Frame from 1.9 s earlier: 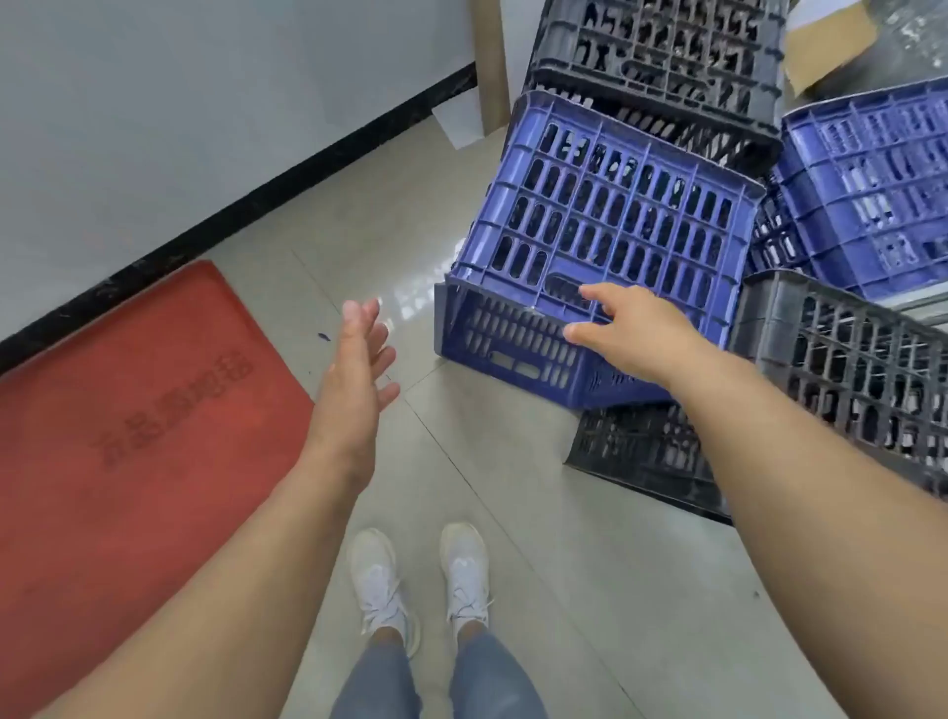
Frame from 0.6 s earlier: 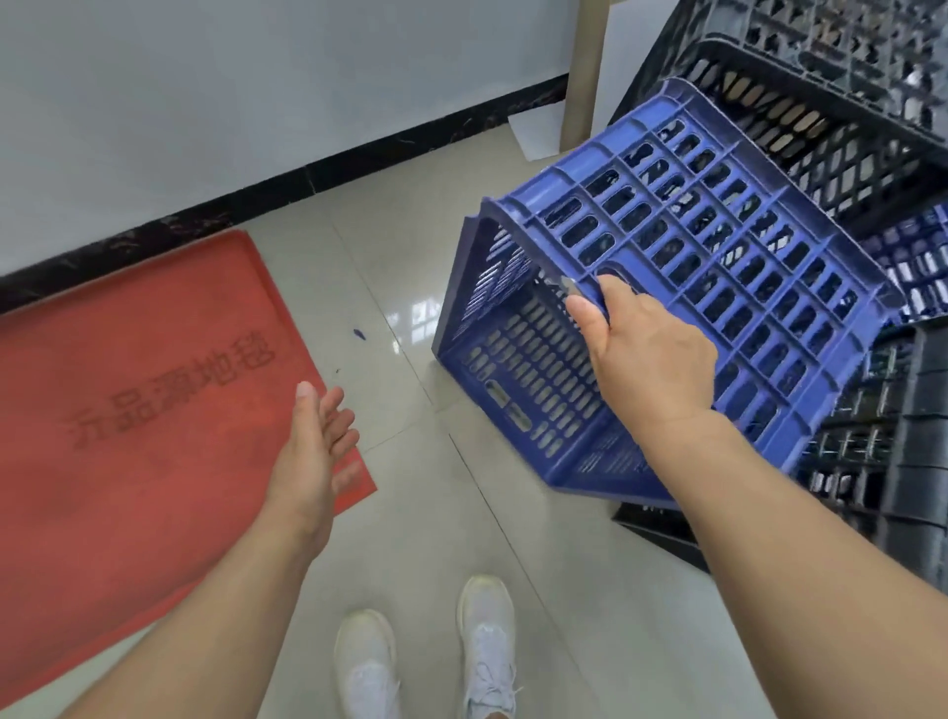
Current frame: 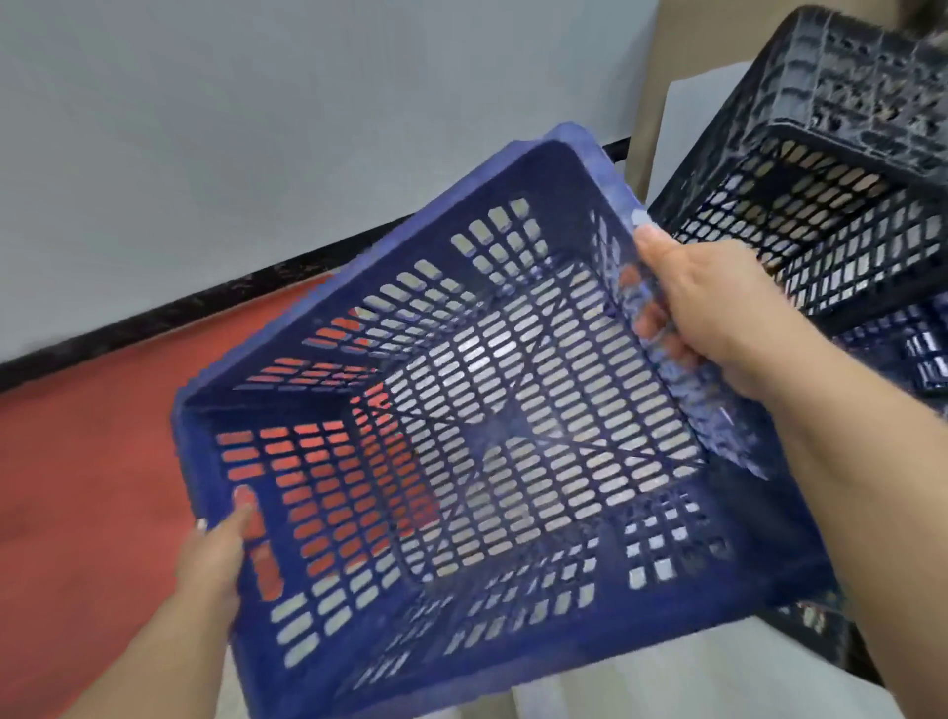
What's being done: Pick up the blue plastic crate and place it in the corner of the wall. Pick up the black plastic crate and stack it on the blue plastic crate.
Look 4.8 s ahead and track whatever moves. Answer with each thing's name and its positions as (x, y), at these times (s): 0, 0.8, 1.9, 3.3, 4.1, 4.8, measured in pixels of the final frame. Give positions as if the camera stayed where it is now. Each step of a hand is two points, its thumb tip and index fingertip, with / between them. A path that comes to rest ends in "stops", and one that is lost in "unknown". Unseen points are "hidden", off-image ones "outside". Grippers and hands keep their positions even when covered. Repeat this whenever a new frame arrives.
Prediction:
blue plastic crate: (496, 437) (308, 535) outside outside outside outside
left hand: (257, 502)/(265, 511) outside outside outside unknown
right hand: (634, 216)/(623, 298) (209, 344)/(248, 393) outside outside unknown

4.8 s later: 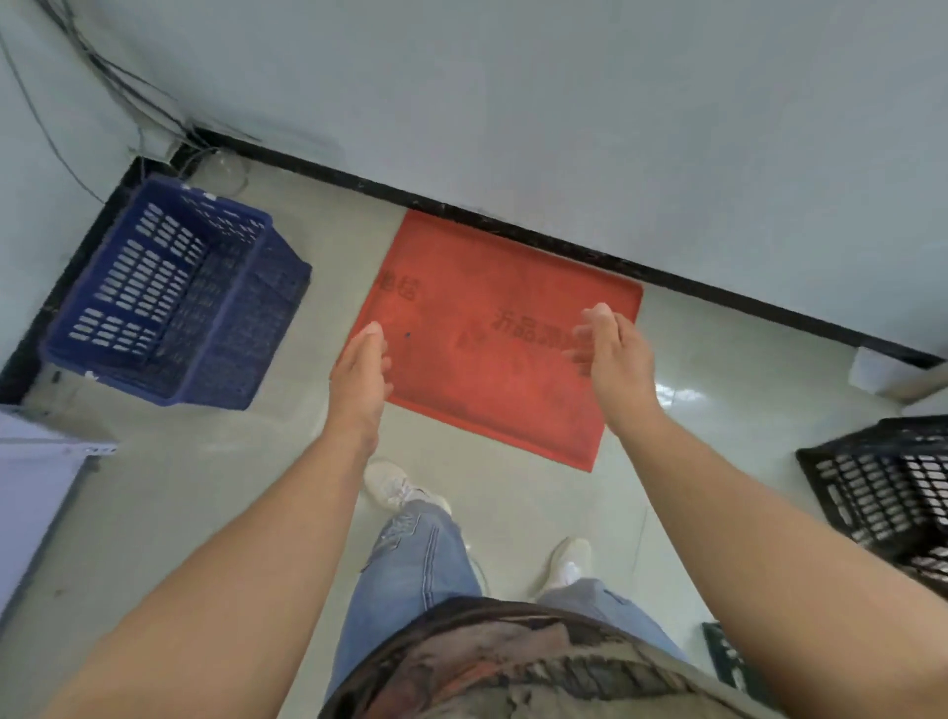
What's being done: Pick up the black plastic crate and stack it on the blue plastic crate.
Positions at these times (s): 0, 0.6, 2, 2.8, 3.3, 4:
black plastic crate with logo: (741, 664) (741, 664) outside outside (863, 594) (803, 528)
left hand: (374, 327)/(378, 323) (817, 455)/(794, 431) outside (836, 610)/(809, 599) (692, 416)/(680, 417) (648, 419)/(623, 422)
right hand: (597, 303)/(572, 320) outside outside outside (812, 522)/(822, 530) (929, 590)/(918, 599)

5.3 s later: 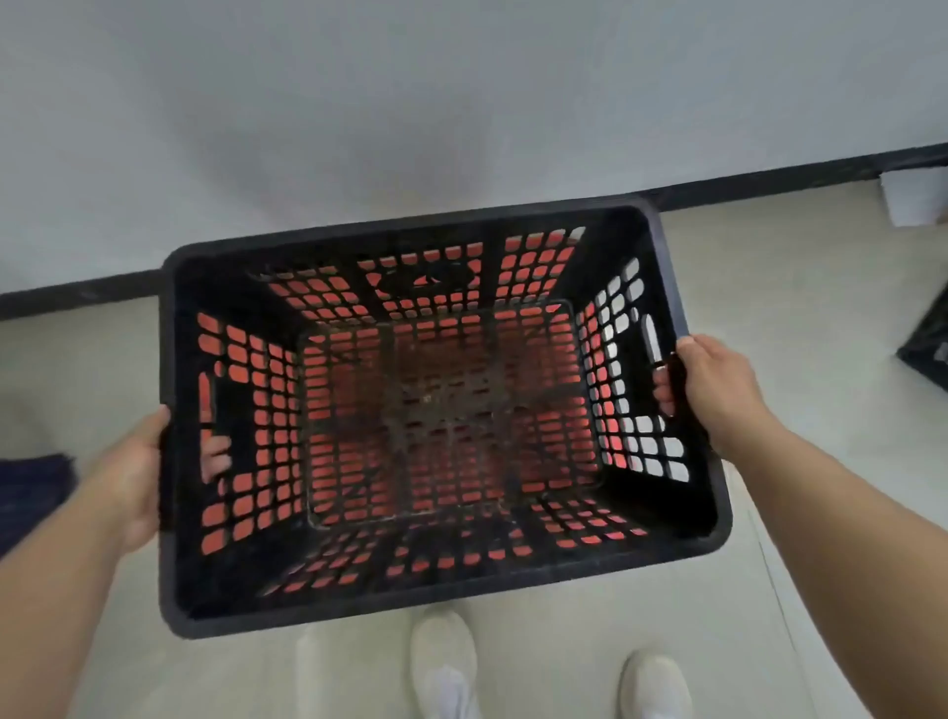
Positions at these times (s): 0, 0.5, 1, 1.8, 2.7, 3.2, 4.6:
black plastic crate with logo: (441, 412) (389, 404) (393, 388) (187, 568) hidden hidden outside
left hand: (161, 410)/(215, 425) (163, 404)/(221, 437) (172, 405)/(216, 415) outside unknown
right hand: (681, 344)/(658, 352) (619, 333)/(599, 346) (615, 327)/(592, 346) (542, 260)/(531, 323) unknown

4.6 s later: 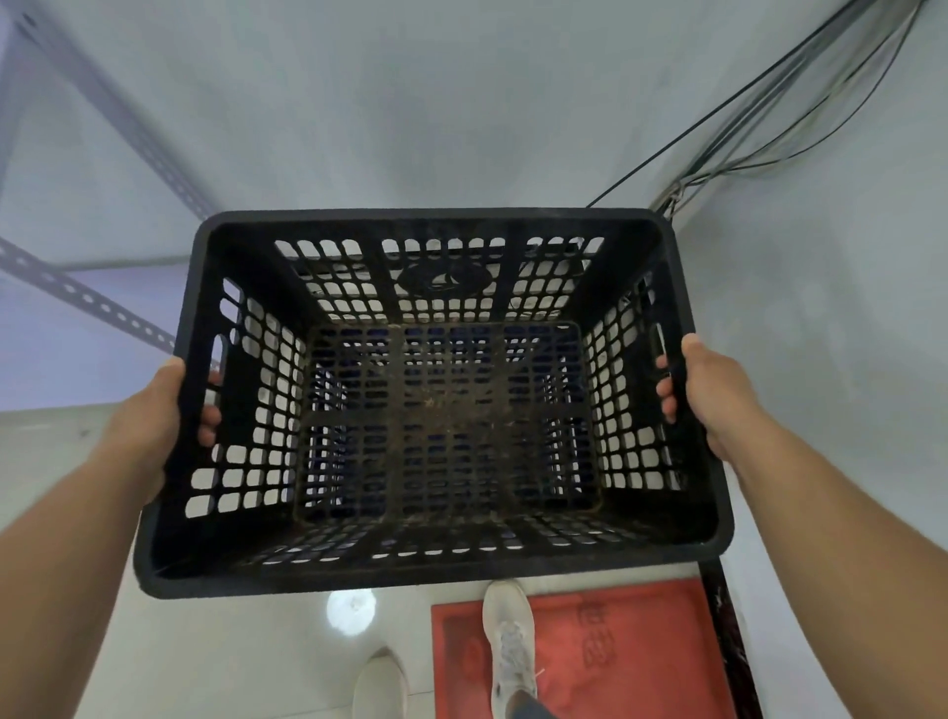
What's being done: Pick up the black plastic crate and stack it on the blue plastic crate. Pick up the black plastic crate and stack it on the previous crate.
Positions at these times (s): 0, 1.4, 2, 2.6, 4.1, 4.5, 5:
black plastic crate with logo: (440, 408) (460, 412) (429, 476) (395, 632) hidden hidden hidden
left hand: (184, 359)/(226, 382) (173, 376)/(187, 400) (151, 498)/(123, 450) outside/(255, 665) unknown
right hand: (686, 337)/(651, 365) (703, 329)/(688, 355) (642, 447)/(597, 468) outside unknown

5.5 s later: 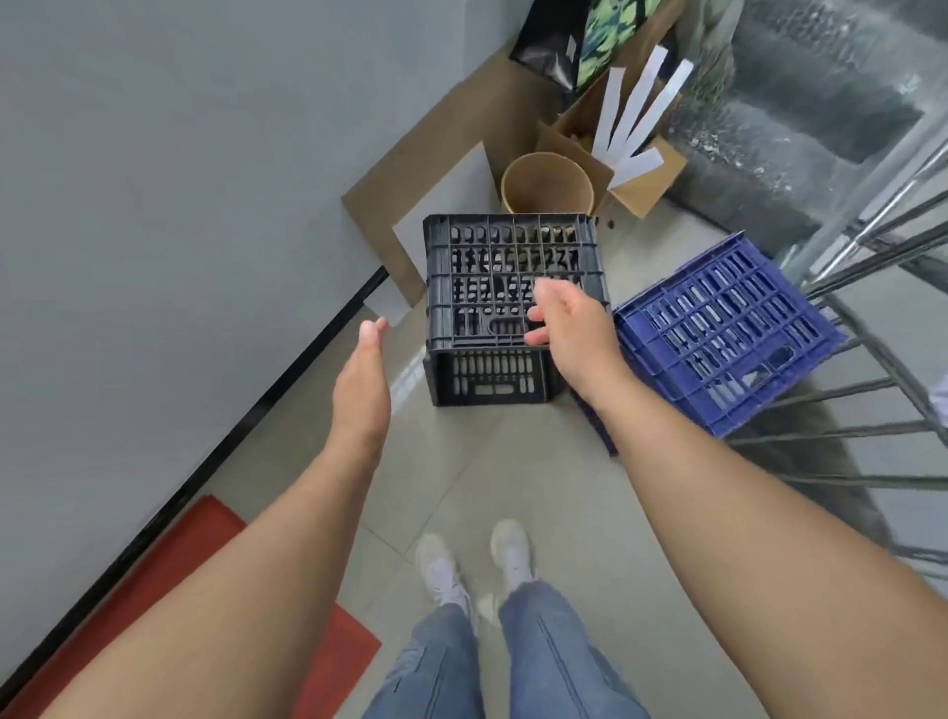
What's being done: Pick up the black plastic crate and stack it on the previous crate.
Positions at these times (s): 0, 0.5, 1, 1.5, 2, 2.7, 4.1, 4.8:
black plastic crate with chipped rim: (511, 307) (511, 307) (517, 293) (475, 338) (404, 460) (408, 487) (378, 511) (273, 686)
left hand: (364, 324)/(384, 313) (390, 353)/(407, 352) (370, 396)/(389, 392) (300, 459)/(323, 449) (240, 517)/(260, 508) (269, 543)/(261, 552) (182, 589)/(220, 595) outside
right hand: (544, 282)/(528, 287) (524, 301)/(520, 312) (490, 348)/(495, 330) (416, 391)/(426, 376) (390, 404)/(396, 399) (484, 406)/(482, 415) (463, 417)/(458, 439) (250, 516)/(269, 550)

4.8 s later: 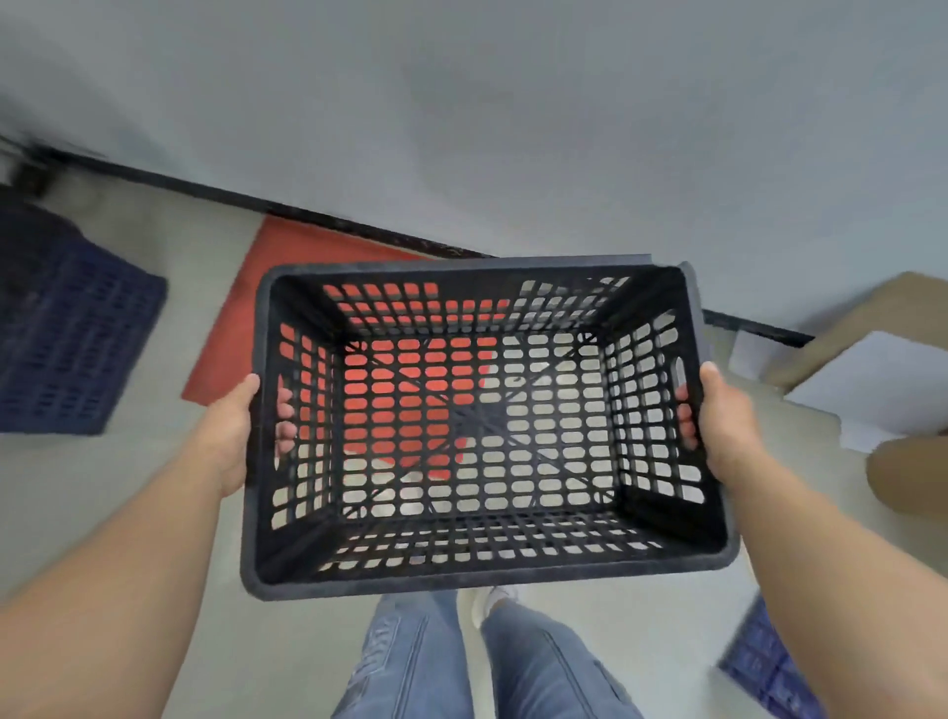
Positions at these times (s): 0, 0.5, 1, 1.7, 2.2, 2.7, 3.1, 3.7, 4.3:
black plastic crate with chipped rim: (481, 426) (191, 409) outside outside outside outside outside outside outside
left hand: (257, 376)/(292, 396) outside outside outside outside outside outside outside outside
right hand: (703, 366)/(677, 395) (392, 222)/(378, 254) (7, 96)/(9, 139) outside outside outside outside outside outside

